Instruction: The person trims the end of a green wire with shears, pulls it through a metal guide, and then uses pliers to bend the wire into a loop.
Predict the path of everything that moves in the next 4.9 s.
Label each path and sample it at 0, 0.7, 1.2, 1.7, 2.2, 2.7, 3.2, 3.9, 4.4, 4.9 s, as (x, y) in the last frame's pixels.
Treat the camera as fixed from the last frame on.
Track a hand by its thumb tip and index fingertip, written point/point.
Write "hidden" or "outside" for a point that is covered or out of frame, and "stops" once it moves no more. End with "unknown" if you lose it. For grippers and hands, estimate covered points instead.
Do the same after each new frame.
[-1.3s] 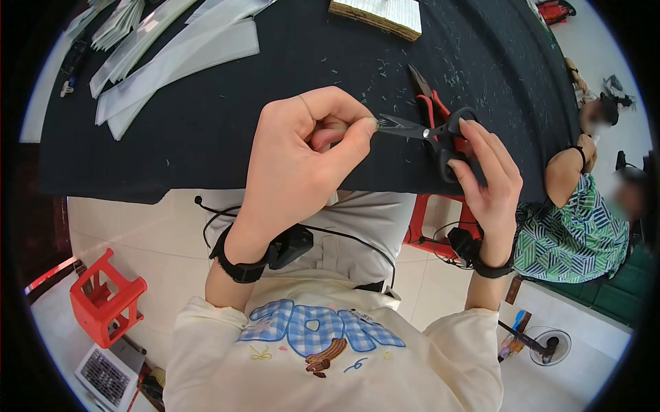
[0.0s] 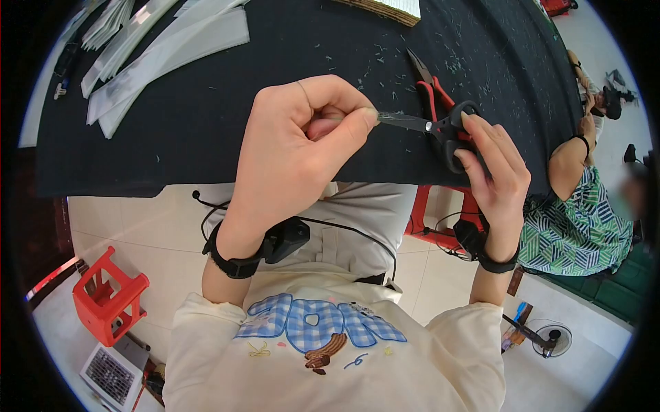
black-handled scissors: (435, 129) (435, 129) (432, 131) (431, 133) (430, 132) (430, 136) stops
right hand: (460, 150)/(469, 119) (463, 149)/(471, 121) (455, 152)/(468, 125) (456, 156)/(468, 132) (454, 157)/(464, 131) (452, 163)/(462, 135) (450, 169)/(462, 136) (447, 170)/(458, 138) stops

